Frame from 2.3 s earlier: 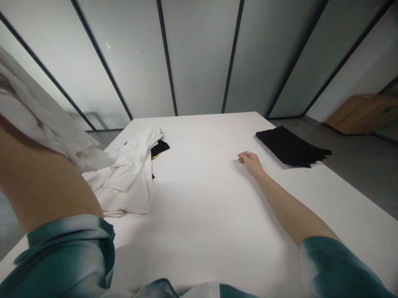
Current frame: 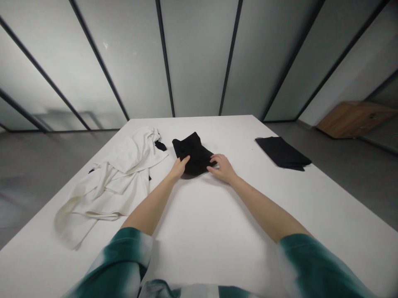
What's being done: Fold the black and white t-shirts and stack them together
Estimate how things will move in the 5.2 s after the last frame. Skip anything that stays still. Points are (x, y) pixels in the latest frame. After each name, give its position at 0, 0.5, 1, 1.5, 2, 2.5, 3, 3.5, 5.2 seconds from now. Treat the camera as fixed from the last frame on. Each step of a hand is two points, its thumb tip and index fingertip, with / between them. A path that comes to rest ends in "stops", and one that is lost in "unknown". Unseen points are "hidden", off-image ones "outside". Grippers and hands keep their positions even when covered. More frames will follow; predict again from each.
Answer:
black t-shirt with small pink marks: (194, 155) (197, 158) (196, 156) (199, 158) (208, 158) (202, 165) (200, 165) (199, 157) hidden
left hand: (190, 156)/(191, 154) (182, 161)/(183, 157) (161, 151)/(158, 147) (189, 164)/(190, 165) (162, 141)/(160, 137) (188, 169)/(185, 154) (180, 148)/(179, 154) (181, 138)/(176, 139) unknown
right hand: (207, 168)/(207, 162) (206, 165)/(208, 169) (246, 148)/(248, 142) (218, 167)/(216, 160) (250, 137)/(247, 140) (213, 165)/(210, 156) (218, 161)/(214, 153) (218, 129)/(218, 132) (234, 162)/(231, 165)

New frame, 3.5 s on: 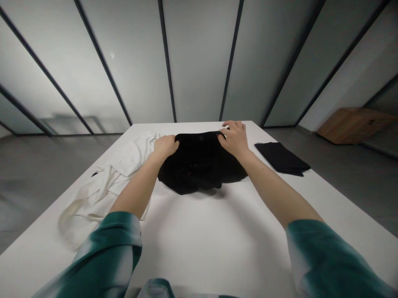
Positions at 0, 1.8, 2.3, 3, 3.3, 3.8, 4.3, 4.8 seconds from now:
black t-shirt with small pink marks: (199, 161) hidden (121, 178) stops
black Nike logo t-shirt: (282, 158) (282, 158) (282, 158) (281, 158) (260, 155) (187, 158) (204, 168) (203, 167)
right hand: (218, 134)/(218, 137) (233, 167)/(231, 169) (234, 166)/(232, 168) (262, 164)/(271, 160) (249, 168)/(247, 161) (226, 170)/(222, 171) (221, 177)/(216, 168) (217, 183)/(212, 174)

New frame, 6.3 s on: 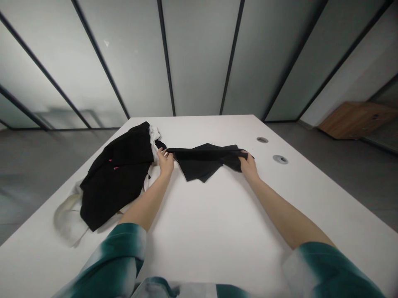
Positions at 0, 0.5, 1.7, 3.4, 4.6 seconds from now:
black Nike logo t-shirt: (206, 160) (212, 156) (208, 166) hidden (129, 151)
right hand: (238, 156)/(237, 152) (224, 168)/(223, 163) (231, 159)/(229, 162) (240, 165)/(238, 167) (228, 163)/(226, 158)

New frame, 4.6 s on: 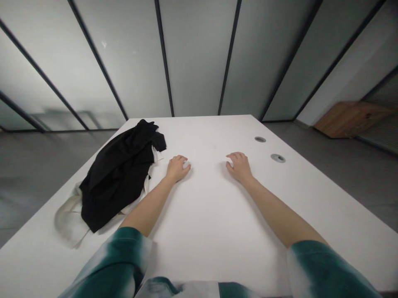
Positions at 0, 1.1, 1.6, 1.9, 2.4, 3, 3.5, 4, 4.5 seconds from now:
right hand: (227, 162)/(225, 157) (214, 171)/(219, 159) unknown

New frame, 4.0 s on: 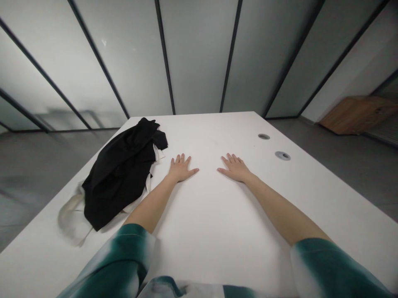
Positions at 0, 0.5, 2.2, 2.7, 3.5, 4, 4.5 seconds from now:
black Nike logo t-shirt: (131, 151) (131, 151) (140, 140) (245, 167) (215, 164) (211, 179) (209, 182)

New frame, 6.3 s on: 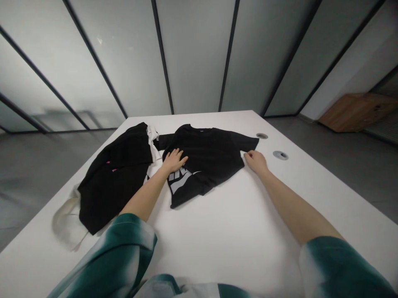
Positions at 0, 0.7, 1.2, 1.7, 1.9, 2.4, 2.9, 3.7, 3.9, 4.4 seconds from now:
black Nike logo t-shirt: (207, 157) (207, 159) (209, 156) (210, 152) (211, 153) (208, 148) (210, 147) (210, 163) (209, 163) (208, 175)
left hand: (186, 157)/(183, 152) (183, 155)/(180, 157) (187, 162)/(179, 153) (188, 163)/(184, 154) (188, 162)/(183, 153) (181, 157)/(181, 153) (186, 162)/(188, 159) (190, 165)/(189, 158) (192, 168)/(188, 156) (188, 164)/(186, 156)
right hand: (245, 153)/(244, 157) (232, 162)/(237, 164) (236, 165)/(236, 162) (250, 146)/(246, 149) (232, 164)/(231, 156) (243, 154)/(238, 151) (241, 152)/(240, 153) (248, 151)/(247, 155) (230, 160)/(230, 157) (229, 166)/(231, 159)

